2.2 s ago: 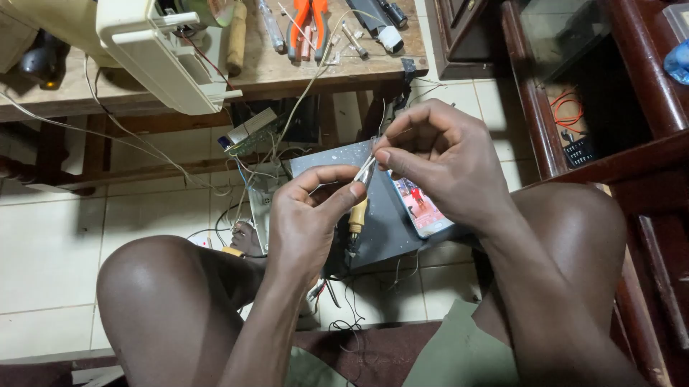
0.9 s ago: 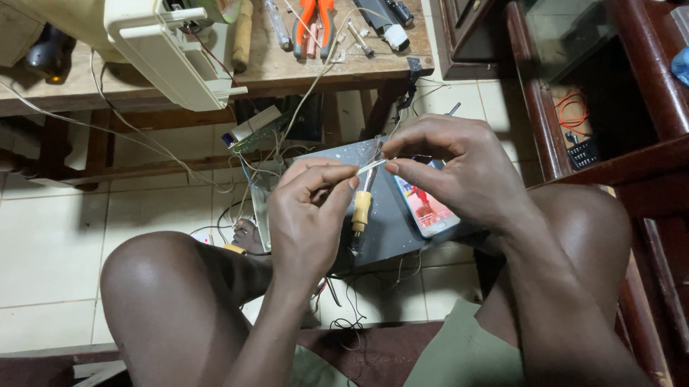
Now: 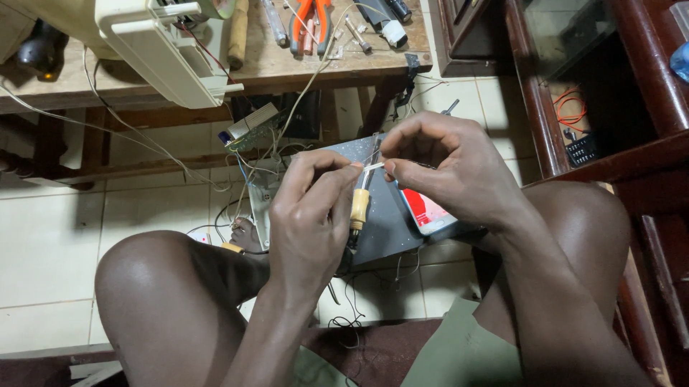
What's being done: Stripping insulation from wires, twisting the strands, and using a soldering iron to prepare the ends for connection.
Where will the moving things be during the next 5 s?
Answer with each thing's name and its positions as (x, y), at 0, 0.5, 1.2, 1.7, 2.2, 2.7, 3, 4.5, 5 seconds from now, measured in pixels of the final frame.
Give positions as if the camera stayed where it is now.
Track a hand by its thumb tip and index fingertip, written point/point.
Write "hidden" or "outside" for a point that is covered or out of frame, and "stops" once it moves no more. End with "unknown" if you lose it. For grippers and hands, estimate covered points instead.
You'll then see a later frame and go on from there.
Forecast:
orange-handled pliers: (310, 13) (310, 13) (310, 13) (310, 13) (310, 13) (310, 13) (310, 13) (311, 9) (393, 62)
thin white insulation sleeve: (374, 167) (378, 169) (420, 145) (426, 141) (411, 145) (390, 152) (371, 164) (262, 127) (250, 135)
left hand: (348, 173)/(360, 167) (349, 172)/(365, 172) (325, 180)/(328, 174) (328, 179)/(330, 170) (329, 181)/(324, 165) (335, 161)/(337, 155) (362, 166)/(369, 164) (259, 140)/(268, 143) (246, 149)/(262, 149)
right hand: (384, 168)/(385, 153) (383, 166)/(393, 149) (427, 152)/(432, 126) (438, 143)/(454, 115) (424, 143)/(445, 120) (404, 149)/(429, 130) (378, 163)/(391, 154) (306, 18)/(321, 3) outside

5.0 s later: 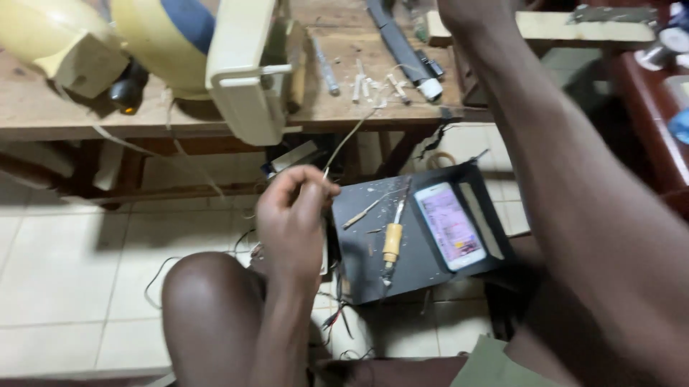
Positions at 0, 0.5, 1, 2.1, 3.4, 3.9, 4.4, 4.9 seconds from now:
orange-handled pliers: (435, 115) (563, 197) (515, 198) (413, 228) (396, 263) (385, 236) (406, 229) (405, 235)
thin white insulation sleeve: (325, 173) hidden hidden (383, 212) hidden (347, 197) (356, 205) (377, 221)
right hand: outside/(435, 30) (558, 198)/(535, 165) (515, 209)/(502, 209) (401, 243)/(401, 223) (411, 262)/(395, 287) (386, 257)/(385, 255) (408, 258)/(386, 239) (407, 256)/(412, 244)

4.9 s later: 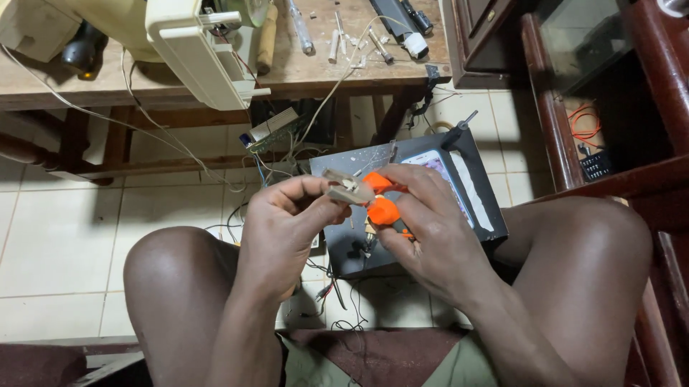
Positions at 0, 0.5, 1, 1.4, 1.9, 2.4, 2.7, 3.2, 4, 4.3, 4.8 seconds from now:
orange-handled pliers: (379, 200) (377, 201) (379, 204) (380, 208) (382, 202) (353, 25) outside (310, 0) (342, 23) stops
thin white insulation sleeve: (347, 185) (344, 188) (348, 183) (347, 182) (346, 181) (315, 149) (290, 135) (286, 133) (364, 186) (369, 191) (339, 171)
left hand: (348, 201)/(349, 196) (336, 198)/(341, 195) (340, 198)/(343, 196) (344, 201)/(346, 200) (338, 186)/(340, 190) (308, 155)/(312, 155) (285, 144)/(289, 142) (281, 142)/(289, 139) (358, 189)/(365, 192) (364, 190)/(368, 199) (336, 176)/(334, 169)
right hand: (381, 223)/(387, 210) (385, 218)/(384, 207) (373, 221)/(388, 205) (378, 226)/(383, 212) (371, 221)/(356, 202) (352, 40)/(389, 58) (326, 1)/outside (326, 11)/(330, 25) (368, 188)/(367, 184) (378, 191)/(374, 189) (401, 212)/(402, 222)

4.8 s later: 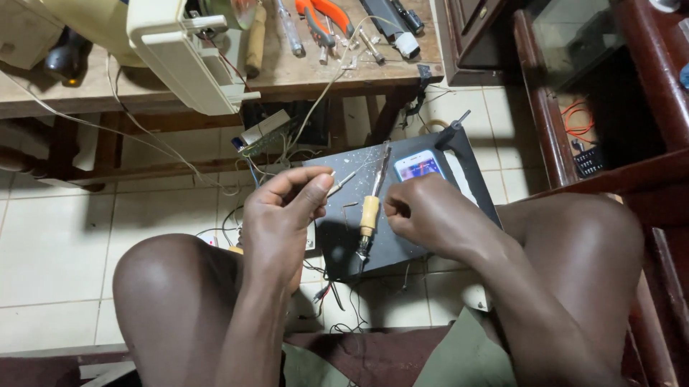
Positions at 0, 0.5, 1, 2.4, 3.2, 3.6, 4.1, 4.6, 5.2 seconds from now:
thin white insulation sleeve: (332, 174) (367, 190) (414, 114) (401, 115) (381, 130) (388, 125) (391, 122) (404, 120) (419, 117)
left hand: (328, 179)/(326, 172) (363, 191)/(355, 175) (359, 157)/(358, 148) (350, 155)/(350, 160) (355, 145)/(354, 150) (342, 145)/(349, 134) (375, 139)/(373, 140) (359, 134)/(359, 136) (360, 132)/(363, 133)
right hand: (396, 214)/(397, 223) (373, 195)/(364, 181) (419, 101)/(423, 106) (391, 124)/(396, 120) (372, 136)/(374, 134) (377, 133)/(385, 131) (376, 130)/(388, 127) (427, 194)/(435, 193) (406, 126)/(410, 125)

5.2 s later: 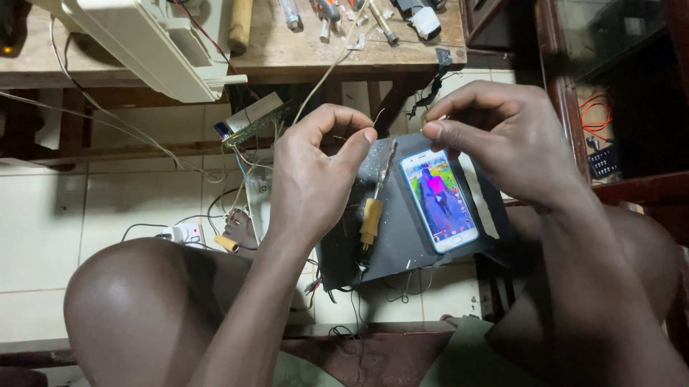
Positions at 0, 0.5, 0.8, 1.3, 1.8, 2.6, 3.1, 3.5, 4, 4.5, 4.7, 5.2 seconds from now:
thin white insulation sleeve: (439, 118) (419, 104) (420, 104) (419, 107) (419, 107) (402, 123) (419, 110) (420, 112) (411, 123) (410, 122) (408, 126) (400, 129)
left hand: (367, 134)/(371, 134) (375, 139)/(380, 141) (379, 141)/(384, 142) (380, 141)/(385, 143) (379, 142)/(385, 144) (390, 144)/(386, 131) (388, 155)/(388, 122) (381, 150)/(379, 120) (385, 146)/(380, 118) (395, 136)/(385, 139) (395, 138)/(383, 141) (392, 139)/(383, 148)
right hand: (423, 128)/(427, 126) (411, 109)/(406, 99) (410, 110)/(406, 97) (407, 115)/(401, 101) (408, 115)/(402, 101) (393, 131)/(386, 106) (403, 126)/(416, 99) (400, 127)/(416, 95) (403, 137)/(400, 95) (392, 139)/(412, 81) (388, 140)/(402, 84) (412, 116)/(411, 110)

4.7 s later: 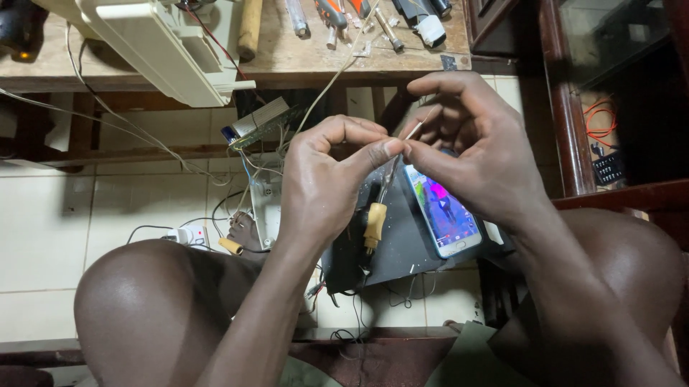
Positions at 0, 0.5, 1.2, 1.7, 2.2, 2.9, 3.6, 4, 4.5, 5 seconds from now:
smartphone with lit screen: (444, 207) (444, 207) (444, 207) (444, 207) (444, 207) (447, 208) (497, 194) (491, 195) (489, 197) (500, 221)
thin white insulation sleeve: (413, 131) (406, 134) (406, 143) (408, 146) (388, 118) (351, 93) (344, 94) (342, 94) (342, 95) (332, 122)
slim metal rod with wire tip: hidden hidden hidden (397, 145) (375, 146) (342, 126) (336, 127) (333, 127) (333, 129) (318, 155)
left hand: (401, 143)/(389, 145) (398, 145)/(388, 153) (405, 149)/(393, 158) (404, 155)/(406, 137) (390, 132)/(379, 102) (355, 112)/(338, 86) (346, 113)/(334, 92) (345, 112)/(332, 90) (345, 112)/(332, 93) (332, 145)/(319, 111)
right hand: (394, 145)/(409, 91) (418, 122)/(417, 115) (435, 121)/(430, 118) (448, 108)/(443, 108) (439, 210)/(478, 163) (442, 245)/(474, 221) (474, 218)/(522, 204) (468, 226)/(513, 187) (473, 228)/(498, 191) (437, 163)/(431, 156)

